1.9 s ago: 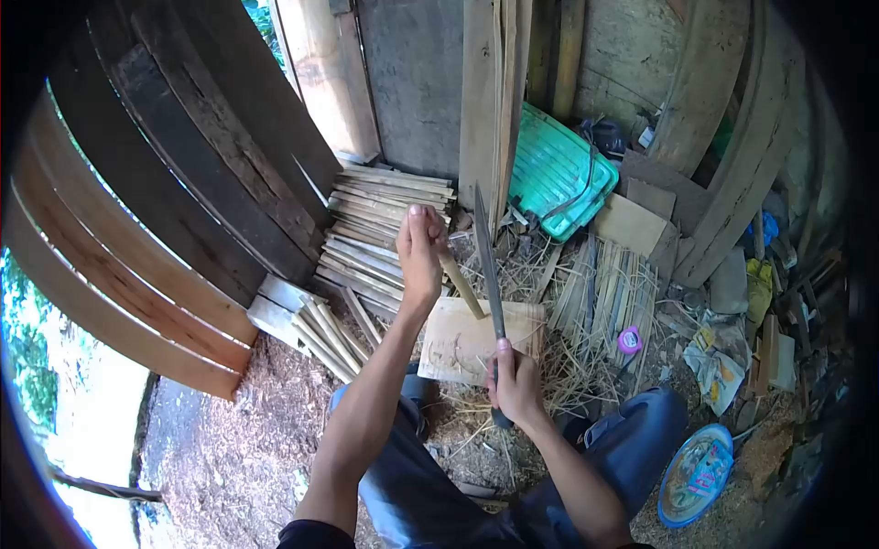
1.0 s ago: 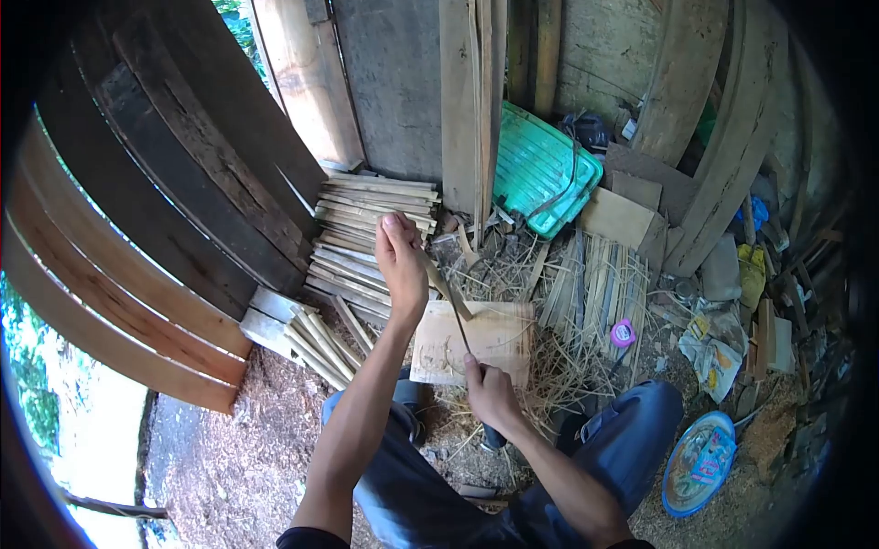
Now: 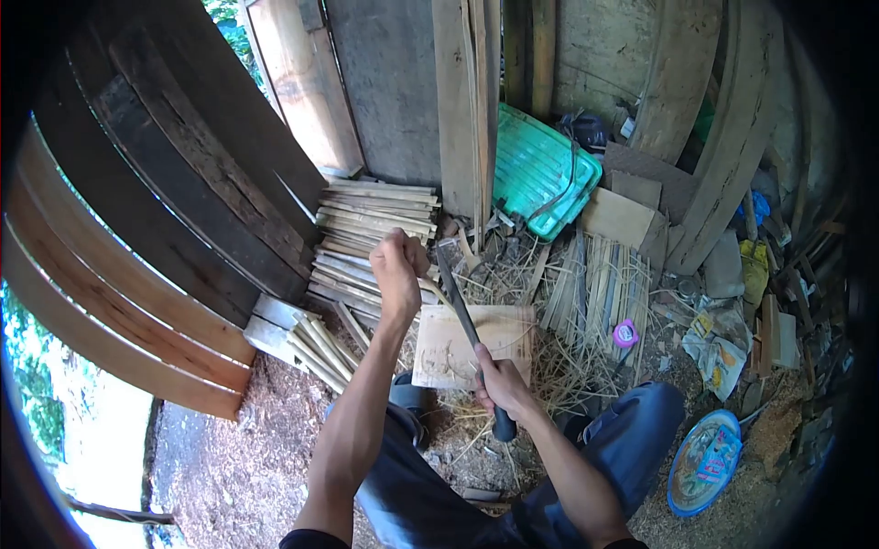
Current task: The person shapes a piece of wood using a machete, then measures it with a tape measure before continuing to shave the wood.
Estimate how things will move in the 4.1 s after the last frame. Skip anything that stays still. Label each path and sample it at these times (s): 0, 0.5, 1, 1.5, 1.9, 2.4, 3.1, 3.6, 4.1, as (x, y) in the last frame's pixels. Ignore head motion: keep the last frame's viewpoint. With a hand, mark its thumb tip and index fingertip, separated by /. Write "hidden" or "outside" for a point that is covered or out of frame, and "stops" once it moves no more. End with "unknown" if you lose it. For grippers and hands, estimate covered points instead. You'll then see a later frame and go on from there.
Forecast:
machete with dark handle: (474, 339) (484, 359) (472, 339) (469, 340) (470, 341) (464, 348) (481, 355) stops
left hand: (393, 226)/(401, 252) (383, 231)/(387, 259) (391, 227)/(396, 255) (379, 229)/(384, 257) (380, 232)/(385, 256) (385, 231)/(391, 257) (373, 229)/(381, 255) (371, 238)/(379, 265) (364, 237)/(374, 265)
right hand: (480, 344)/(483, 384) (488, 369)/(487, 401) (482, 349)/(483, 387) (479, 352)/(482, 388) (477, 354)/(480, 393) (472, 363)/(477, 401) (486, 363)/(488, 398) (486, 367)/(487, 401) (482, 369)/(482, 404)

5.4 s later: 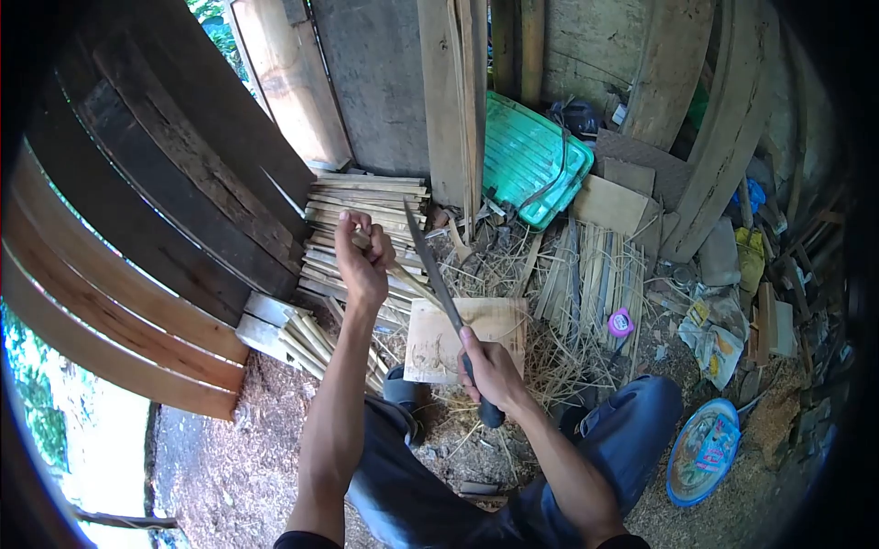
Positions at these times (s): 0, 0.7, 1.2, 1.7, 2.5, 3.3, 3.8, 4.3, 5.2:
machete with dark handle: (450, 310) (458, 336) (443, 339) (441, 341) (441, 347) (445, 347) (474, 360) (448, 347) (465, 342)
flat bamboo strip: (405, 277) (403, 282) (404, 286) (403, 293) (402, 294) (399, 290) (400, 290) (399, 294) (411, 281)
left hand: (345, 213)/(367, 228) (342, 221)/(366, 238) (333, 223)/(358, 243) (321, 240)/(348, 253) (319, 244)/(347, 254) (317, 237)/(349, 251) (317, 235)/(345, 247) (312, 251)/(344, 257) (345, 220)/(365, 242)
right hand: (464, 333)/(468, 373) (468, 357)/(474, 391) (447, 358)/(443, 391) (444, 354)/(449, 393) (447, 358)/(455, 387) (456, 357)/(464, 386) (474, 370)/(473, 404) (449, 355)/(456, 389) (472, 351)/(466, 390)

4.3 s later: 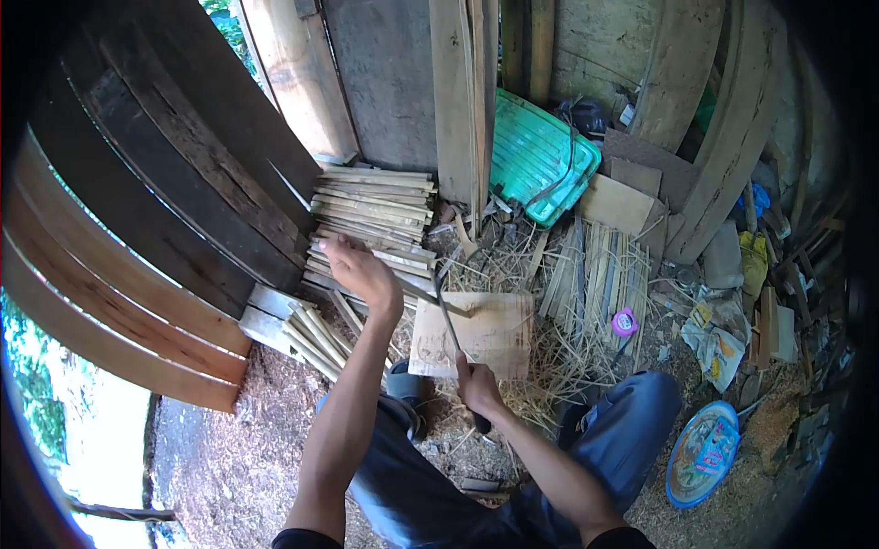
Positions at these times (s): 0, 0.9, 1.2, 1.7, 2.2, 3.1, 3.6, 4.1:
machete with dark handle: (455, 342) (472, 337) (462, 338) (468, 336) (488, 346) (472, 337) (463, 338) (481, 355)
flat bamboo strip: (409, 287) (422, 274) (428, 278) (422, 276) stops
left hand: (322, 241)/(354, 248) (357, 211)/(377, 234) (356, 211)/(374, 235) (352, 210)/(366, 234) (345, 219)/(361, 240) (350, 214)/(371, 236) (339, 216)/(359, 234) (337, 213)/(358, 233)
right hand: (456, 349)/(462, 384) (479, 345)/(472, 385) (465, 350)/(470, 379) (472, 345)/(471, 381) (489, 355)/(491, 385) (478, 347)/(480, 383) (469, 349)/(476, 382) (479, 363)/(481, 395)

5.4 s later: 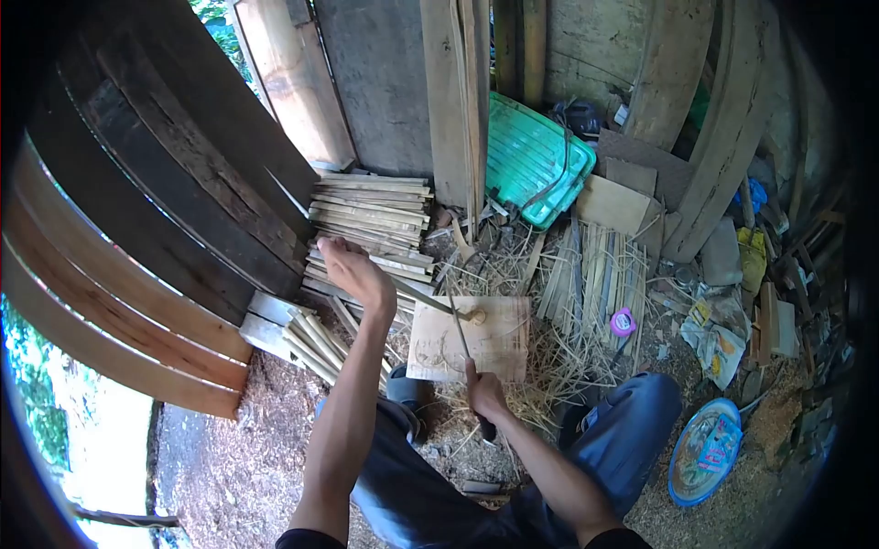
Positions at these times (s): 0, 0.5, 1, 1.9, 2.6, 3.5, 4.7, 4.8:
machete with dark handle: (466, 350) (468, 353) (467, 354) (447, 328) (473, 338) (461, 330) (487, 350) (492, 324)
flat bamboo strip: (405, 290) (411, 288) (409, 288) (416, 272) (413, 271) (407, 275) (413, 260) (424, 252)
left hand: (321, 238)/(346, 250) (329, 233)/(357, 247) (328, 229)/(353, 245) (349, 212)/(364, 223) (357, 210)/(372, 219) (339, 217)/(356, 229) (382, 207)/(392, 214) (420, 225)/(419, 222)
right hand: (464, 361)/(470, 389) (467, 364)/(474, 398) (474, 363)/(480, 395) (452, 341)/(456, 375) (476, 347)/(484, 382) (468, 338)/(470, 375) (484, 346)/(490, 373) (483, 333)/(497, 352)

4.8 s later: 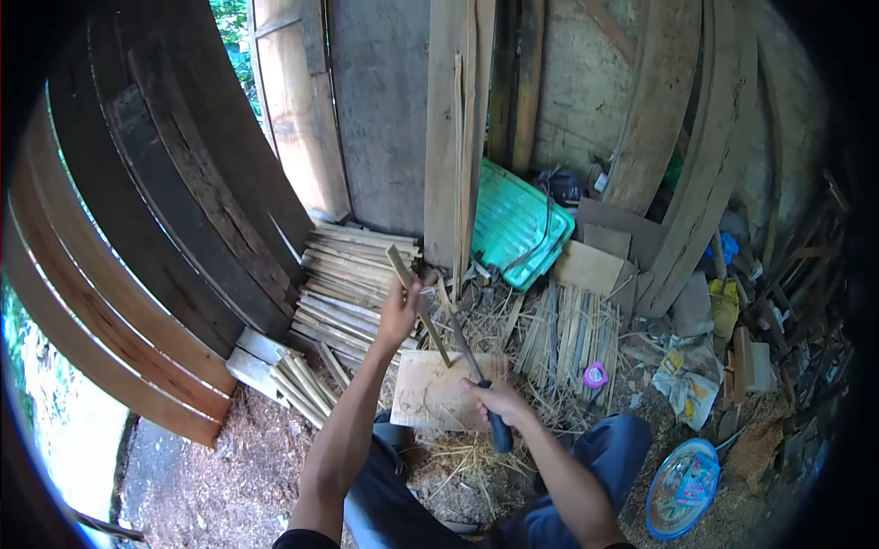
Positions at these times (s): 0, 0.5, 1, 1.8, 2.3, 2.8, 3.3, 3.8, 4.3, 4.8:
machete with dark handle: (475, 372) (517, 311) (499, 326) (492, 334) (491, 335) (488, 335) (486, 337) (482, 338) (471, 324) (473, 315)
flat bamboo strip: (419, 307) (475, 310) (453, 294) (445, 300) (440, 310) (432, 308) (431, 312) (430, 318) (432, 317) (438, 318)
left hand: (417, 284)/(416, 281) (467, 327)/(489, 311) (444, 275)/(447, 268) (450, 284)/(453, 283) (427, 269)/(445, 270) (418, 267)/(440, 269) (426, 268)/(428, 270) (415, 274)/(427, 285) (416, 271)/(412, 265) (426, 280)/(421, 277)
right hand: (467, 379)/(479, 397) (506, 328)/(502, 339) (483, 370)/(490, 364) (479, 367)/(484, 369) (478, 371)/(481, 370) (477, 372)/(479, 372) (474, 369)/(477, 374) (472, 370)/(476, 374) (491, 335)/(476, 371) (485, 334)/(461, 371)

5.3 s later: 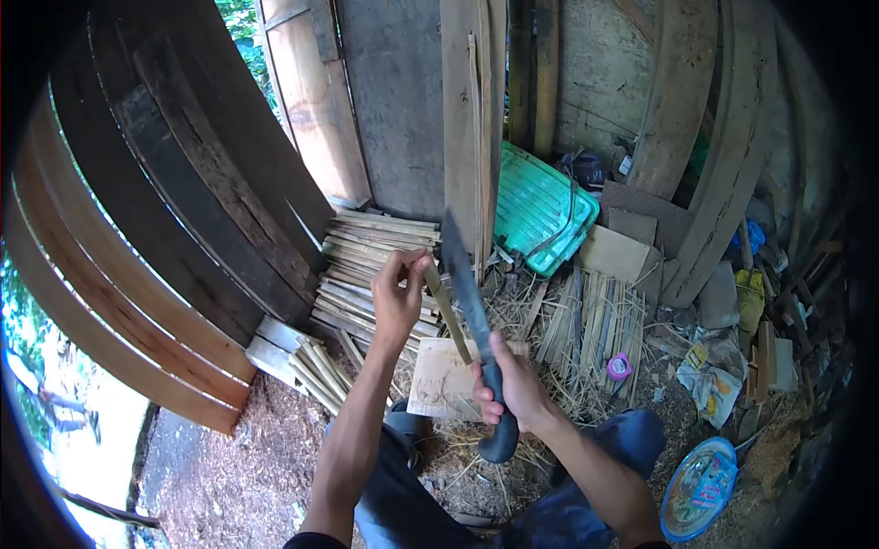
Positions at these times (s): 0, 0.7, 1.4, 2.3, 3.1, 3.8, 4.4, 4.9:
machete with dark handle: (479, 329) (478, 321) (458, 348) (461, 342) (472, 349) (459, 354) (456, 363) (460, 367)
flat bamboo strip: (444, 305) (443, 306) (428, 305) (438, 305) (431, 308) (422, 306) (410, 318) (426, 322)
left hand: (426, 258)/(423, 256) (426, 263)/(422, 259) (404, 265)/(399, 264) (420, 268)/(416, 268) (403, 269)/(397, 269) (394, 271)/(389, 269) (376, 264)/(380, 271) (372, 265)/(388, 298)
right hand: (495, 334)/(476, 378) (493, 338)/(478, 377) (467, 362)/(473, 401) (476, 348)/(459, 388) (478, 350)/(471, 384) (468, 361)/(462, 395) (460, 372)/(468, 404) (462, 379)/(459, 414)

